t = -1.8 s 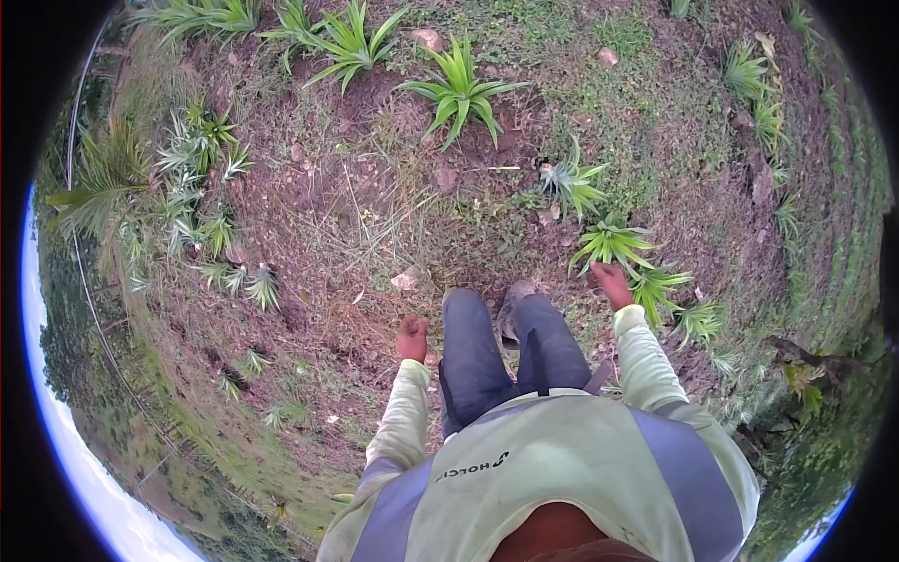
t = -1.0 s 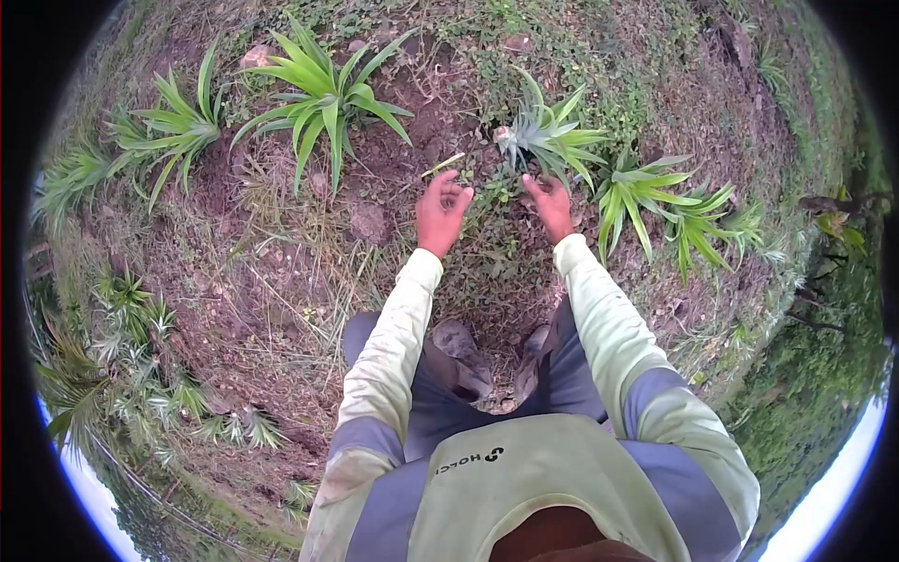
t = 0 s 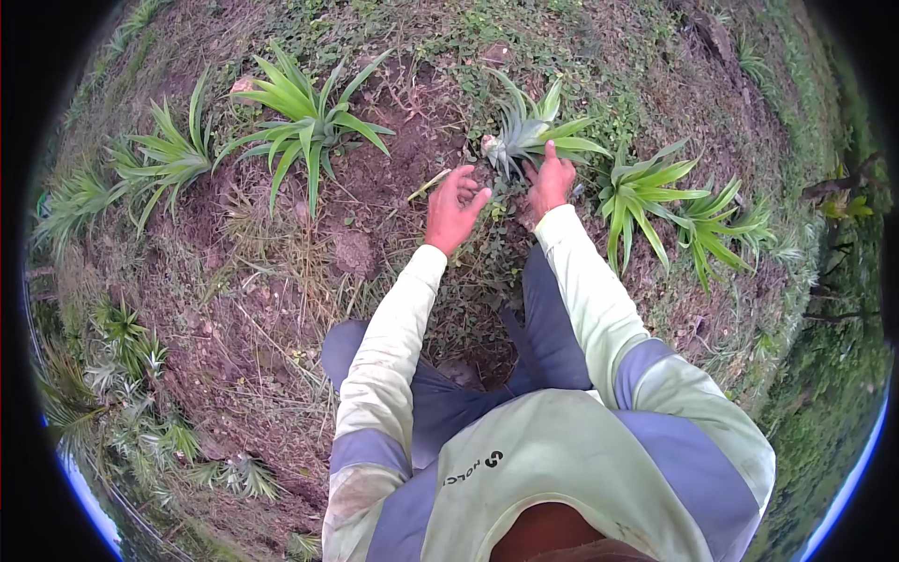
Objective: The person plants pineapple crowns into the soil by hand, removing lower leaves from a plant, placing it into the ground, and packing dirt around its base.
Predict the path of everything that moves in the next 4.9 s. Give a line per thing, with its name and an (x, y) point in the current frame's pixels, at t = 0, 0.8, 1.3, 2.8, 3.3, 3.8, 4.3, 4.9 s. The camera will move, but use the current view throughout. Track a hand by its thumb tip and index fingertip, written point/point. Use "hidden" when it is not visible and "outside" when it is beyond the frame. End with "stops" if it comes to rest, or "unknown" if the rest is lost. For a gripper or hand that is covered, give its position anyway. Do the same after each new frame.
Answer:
pineapple crown: (527, 136) (470, 165) (429, 145) (410, 142) (415, 143) (416, 143) (410, 145) (408, 145)
left hand: (491, 193)/(473, 169) (472, 207)/(436, 150) (422, 171)/(406, 152) (396, 164)/(383, 146) (398, 164)/(384, 148) (400, 168)/(382, 148) (397, 167)/(381, 149) (395, 170)/(375, 150)
right hand: (554, 141)/(551, 142) (533, 140)/(514, 145) (476, 154)/(512, 130) (497, 109)/(495, 70) (568, 95)/(564, 85) (615, 34)/(630, 32) (692, 107)/(699, 103) (636, 67)/(659, 56)

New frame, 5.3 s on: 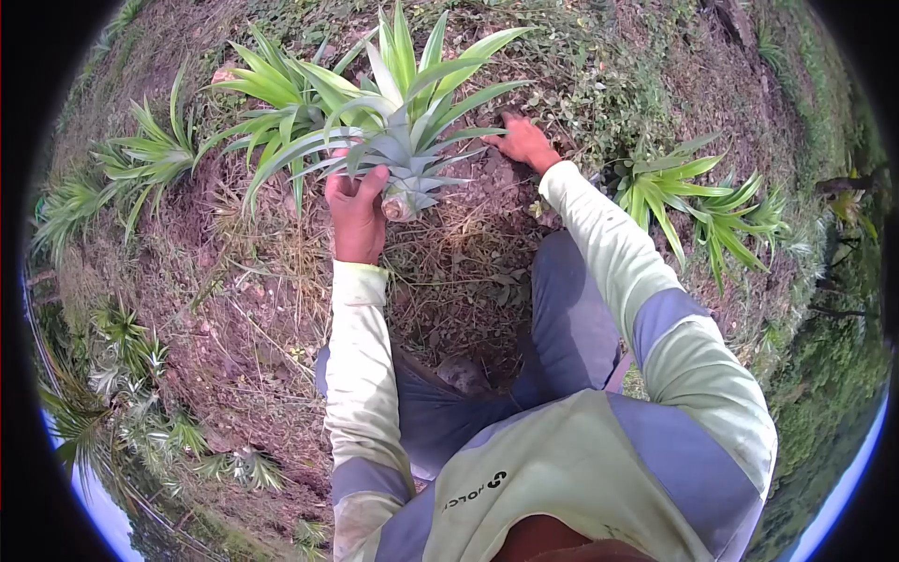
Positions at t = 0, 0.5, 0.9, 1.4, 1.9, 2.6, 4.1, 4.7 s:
pineapple crown: (402, 138) (408, 134) (412, 135) (420, 135) (440, 133) (463, 140) (481, 165) (484, 170)
left hand: (381, 168)/(358, 144) (391, 165)/(369, 140) (394, 164)/(373, 140) (404, 162)/(379, 138) (429, 161)/(401, 136) (459, 173)/(416, 133) (497, 193)/(466, 161) (502, 202)/(473, 166)
right hand: (480, 134)/(502, 113) (475, 159)/(490, 147) (472, 185)/(494, 153) (470, 162)/(493, 152) (473, 186)/(490, 160) (478, 172)/(488, 133) (491, 196)/(507, 130) (494, 191)/(498, 158)

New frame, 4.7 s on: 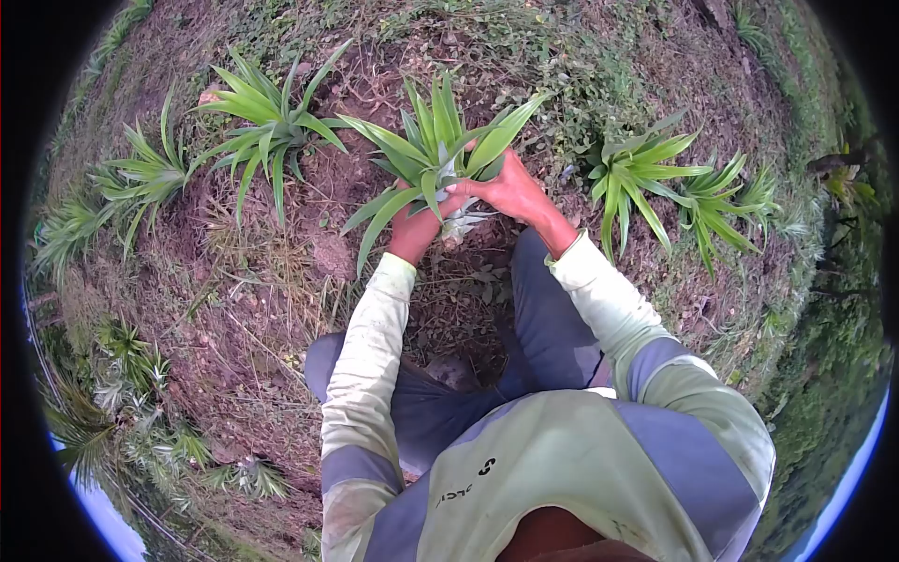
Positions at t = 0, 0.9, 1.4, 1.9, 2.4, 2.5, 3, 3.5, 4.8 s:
pineapple crown: (444, 169) (450, 169) (452, 168) (450, 168) (441, 168) (439, 168) (426, 164) (450, 138) (473, 113)
left hand: (464, 197)/(437, 166) (477, 200)/(455, 161) (482, 195)/(467, 166) (491, 204)/(470, 169) (485, 193)/(471, 175) (480, 192)/(466, 177) (464, 177)/(447, 149) (474, 153)/(461, 137) (471, 115)/(471, 110)
right hand: (452, 186)/(456, 155) (458, 190)/(470, 159) (462, 168)/(466, 141) (455, 173)/(471, 129) (444, 180)/(462, 122) (441, 180)/(463, 125) (422, 176)/(447, 130) (441, 176)/(446, 95) (479, 112)/(481, 96)

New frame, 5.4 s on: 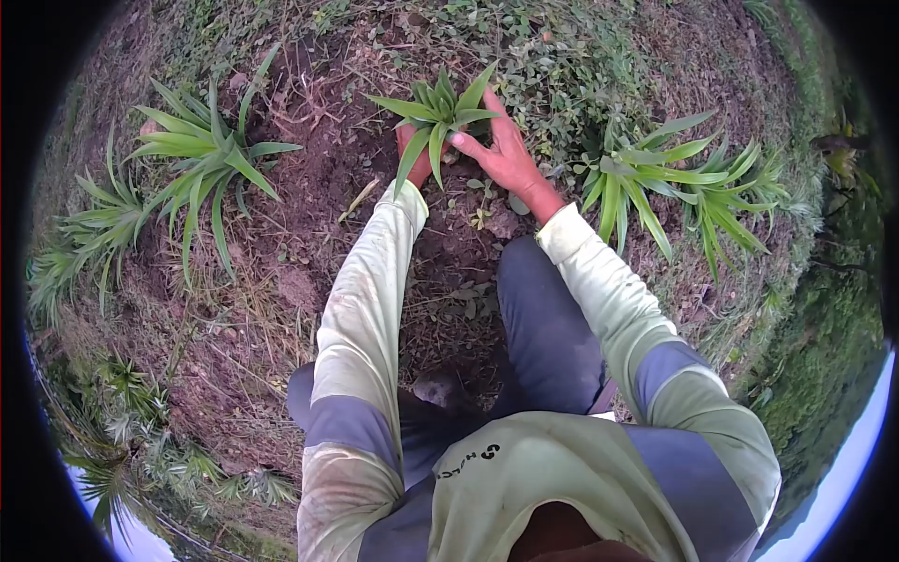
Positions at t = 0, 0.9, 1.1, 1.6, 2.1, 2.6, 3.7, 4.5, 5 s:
pineapple crown: (441, 117) (440, 121) (440, 121) (438, 124) (441, 125) (440, 125) (449, 118) (452, 115) (451, 138)
left hand: (457, 118)/(447, 105) (466, 134)/(449, 117) (464, 135)/(448, 121) (462, 137)/(446, 120) (459, 140)/(444, 123) (455, 137)/(443, 124) (450, 140)/(442, 125) stops
right hand: (454, 140)/(477, 84) (464, 213)/(445, 187) (471, 200)/(452, 177) (467, 185)/(466, 153) (479, 167)/(487, 137) (470, 153)/(479, 141) (329, 177)/(311, 149) (364, 134)/(368, 132) (369, 120)/(372, 116)

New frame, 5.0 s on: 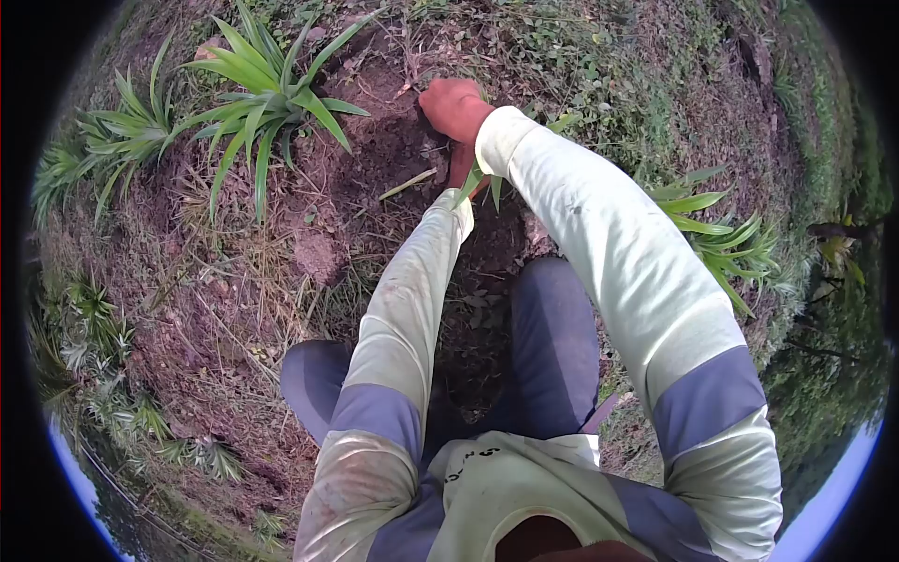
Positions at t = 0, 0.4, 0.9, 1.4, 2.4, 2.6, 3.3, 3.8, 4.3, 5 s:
right hand: (440, 111)/(442, 109) (500, 98)/(484, 79) (500, 115)/(491, 88) (515, 111)/(494, 97) (508, 130)/(501, 124) (507, 129)/(500, 124) (521, 142)/(507, 123) (493, 183)/(495, 129) (479, 155)/(496, 121) (479, 144)/(501, 120)

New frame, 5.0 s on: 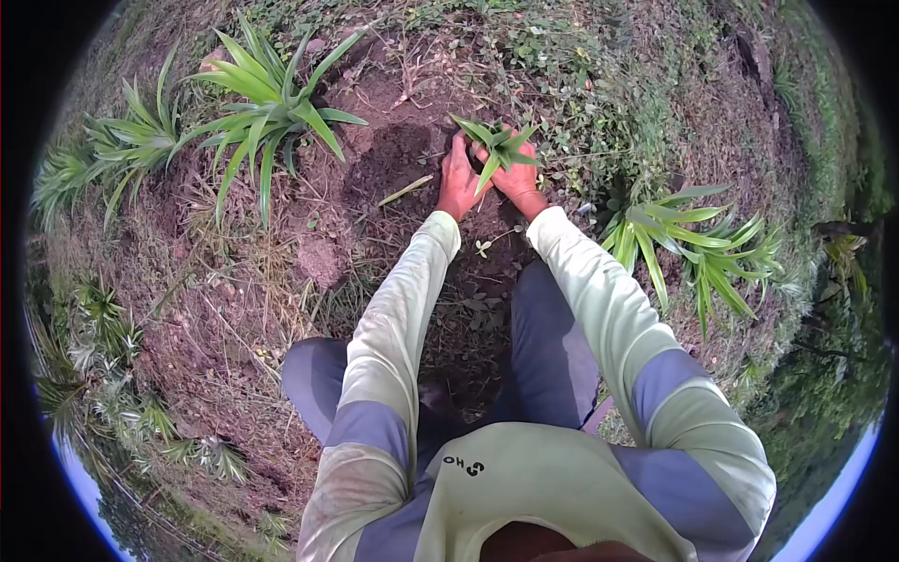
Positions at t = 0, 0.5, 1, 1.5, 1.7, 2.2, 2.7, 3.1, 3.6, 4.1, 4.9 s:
left hand: (499, 164)/(483, 132) (427, 153)/(389, 130) (447, 159)/(416, 132) (474, 176)/(449, 145) (476, 180)/(462, 149) (473, 172)/(466, 139) (471, 169)/(471, 145) (471, 195)/(462, 160) (474, 257)/(469, 213) (493, 291)/(488, 249) (573, 293)/(565, 238)
right hand: (474, 150)/(496, 126) (475, 150)/(494, 128) (474, 150)/(494, 130) (472, 152)/(494, 128) (472, 152)/(493, 129) (474, 152)/(494, 130) (475, 158)/(500, 126) (554, 276)/(576, 226) (644, 299)/(659, 286) (638, 247)/(676, 235) (652, 217)/(673, 217)

